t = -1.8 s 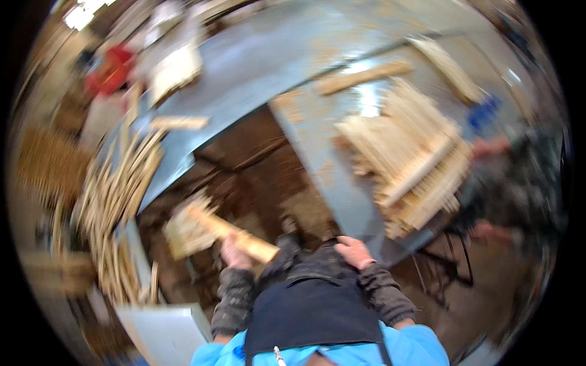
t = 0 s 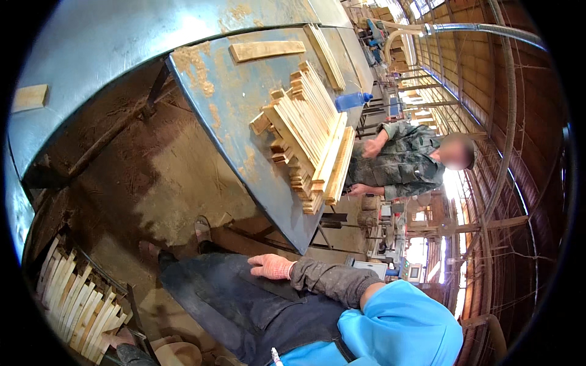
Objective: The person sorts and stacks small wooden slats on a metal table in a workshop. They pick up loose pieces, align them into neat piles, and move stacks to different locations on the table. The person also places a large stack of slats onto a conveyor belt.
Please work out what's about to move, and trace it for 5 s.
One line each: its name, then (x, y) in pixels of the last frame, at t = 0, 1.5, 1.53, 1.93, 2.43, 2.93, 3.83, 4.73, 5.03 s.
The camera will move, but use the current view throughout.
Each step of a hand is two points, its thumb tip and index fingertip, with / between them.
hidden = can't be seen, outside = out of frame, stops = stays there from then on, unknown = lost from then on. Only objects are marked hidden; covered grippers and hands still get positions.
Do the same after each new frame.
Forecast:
large bundle of pale wooden slats: hidden hidden hidden hidden hidden hidden hidden (87, 39) (99, 30)
pair of long thin wooden slats: hidden hidden hidden hidden hidden hidden hidden (80, 39) (64, 61)
left hand: (99, 325)/(110, 329) (93, 213)/(97, 214) (89, 206)/(93, 207) (33, 118)/(37, 120) unknown
right hand: (252, 270)/(249, 259) (186, 144)/(182, 137) (184, 142)/(180, 135) (137, 81)/(138, 84) (75, 11)/(81, 13) unknown

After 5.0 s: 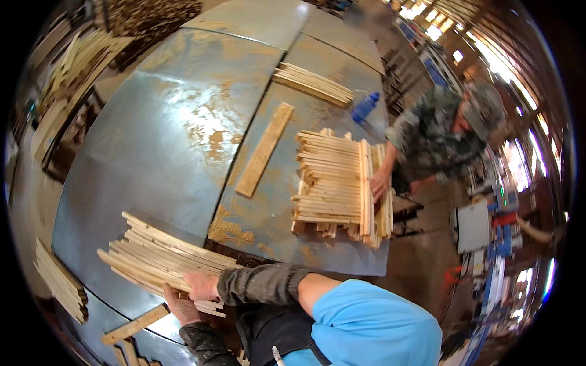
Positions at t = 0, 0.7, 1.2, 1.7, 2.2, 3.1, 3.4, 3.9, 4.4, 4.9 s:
large bundle of pale wooden slats: (165, 264) (175, 269) stops
pair of long thin wooden slats: (157, 277) (245, 223) (341, 192) (353, 183) (355, 186) (350, 187) (356, 185) (362, 179) (369, 189) (369, 189)
left hand: (166, 284)/(172, 278) (262, 232)/(260, 226) (352, 232)/(337, 214) (357, 211)/(345, 193) (354, 224)/(346, 214) (343, 207)/(333, 203) (369, 203)/(345, 187) (369, 195)/(352, 187) (354, 234)/(346, 232) (264, 317)/(254, 313)
right hand: (195, 294)/(191, 285) (287, 276)/(281, 256) (344, 259)/(344, 237) (355, 250)/(356, 241) (350, 247)/(350, 238) (353, 257)/(350, 249) (354, 265)/(351, 260) (351, 271)/(349, 265) (344, 274)/(341, 267) (334, 266)/(328, 261)

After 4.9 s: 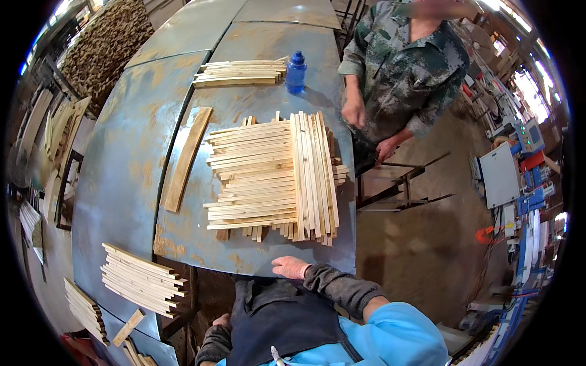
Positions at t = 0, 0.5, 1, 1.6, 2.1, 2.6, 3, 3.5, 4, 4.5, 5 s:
large bundle of pale wooden slats: (142, 280) (142, 280) (142, 280) (137, 281) (148, 302) outside outside outside outside stops
left hand: (232, 319)/(226, 314) (228, 322)/(231, 326) (164, 311)/(164, 316) (150, 293)/(143, 298) (163, 315)/(156, 319) outside outside outside outside outside outside
right hand: (273, 271)/(272, 265) (252, 285)/(253, 280) (177, 270)/(181, 260) (143, 262)/(151, 250) (156, 281)/(161, 268) (175, 351)/(165, 342) outside outside outside stops

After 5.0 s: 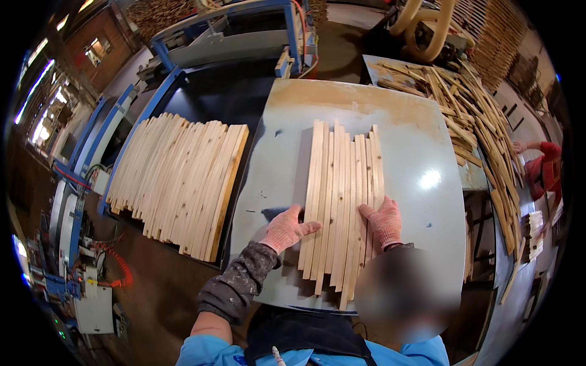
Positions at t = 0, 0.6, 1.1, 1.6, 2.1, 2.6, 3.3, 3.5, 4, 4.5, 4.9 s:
small bunch of pale wooden slats: (322, 203) (226, 187) (228, 190) (228, 190) (228, 190) (228, 190) hidden hidden hidden hidden hidden
left hand: (321, 226)/(303, 215) (237, 218)/(228, 200) (128, 191)/(115, 180) (108, 183)/(99, 173) (116, 216)/(125, 210) (74, 263)/(79, 258) (73, 284)/(80, 306) (76, 303)/(87, 335) (94, 358)/outside unknown
right hand: (362, 208)/(380, 198) (297, 202)/(315, 179) (246, 189)/(258, 181) (250, 187)/(262, 180) (241, 187)/(259, 180) (235, 233)/(249, 222) (234, 301)/(251, 297) (249, 321)/(264, 320) (264, 356)/(267, 354) (270, 357)/(270, 354) (263, 357)/(262, 355)

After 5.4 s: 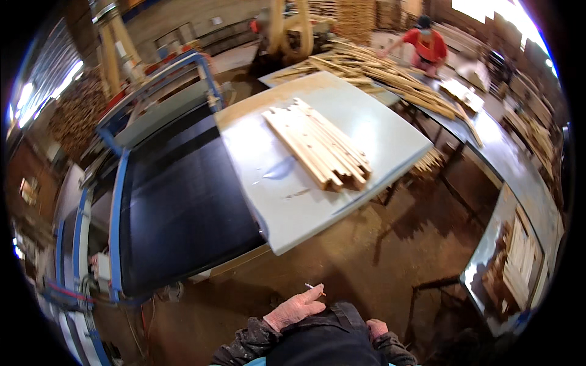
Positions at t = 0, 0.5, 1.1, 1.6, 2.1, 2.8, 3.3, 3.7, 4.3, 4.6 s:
large bundle of pale wooden slats: (318, 144) (318, 144) (318, 144) (318, 144) (318, 144) (300, 152) (222, 191) (142, 226) (123, 236) (123, 236)
left hand: (323, 307)/(322, 288) (310, 307)/(308, 292) (312, 303)/(313, 292) (288, 293)/(291, 273) (251, 283)/(259, 267) (249, 259)/(252, 244) (200, 272)/(209, 258) (150, 301)/(155, 287) (147, 306)/(152, 293) (148, 302)/(159, 289)
right hand: (367, 328)/(366, 327) (367, 308)/(366, 311) (363, 313)/(365, 312) (369, 263)/(376, 257) (352, 157)/(369, 144) (317, 136)/(333, 144) (233, 188)/(256, 182) (154, 229)/(170, 222) (140, 240)/(150, 229) (177, 277)/(178, 267)

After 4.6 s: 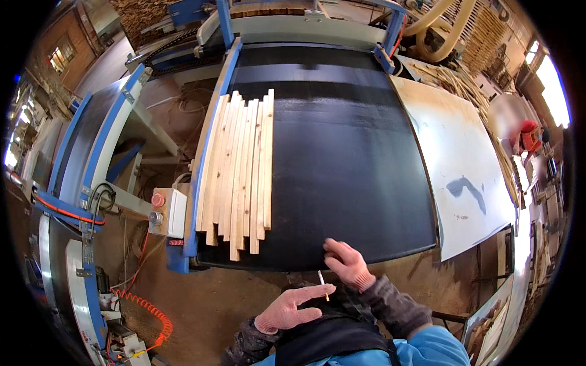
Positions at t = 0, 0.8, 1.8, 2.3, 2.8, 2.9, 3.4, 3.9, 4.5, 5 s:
left hand: (322, 312)/(331, 289) (486, 346)/(497, 341) unknown
right hand: (327, 260)/(327, 245) (369, 342)/(363, 345) (431, 321)/(427, 320) (463, 296)/(462, 297) (492, 274)/(490, 274) (495, 267)/(494, 267) (509, 234)/(511, 236) (508, 233)/(508, 233) (513, 227)/(511, 229) (511, 236)/(509, 237)

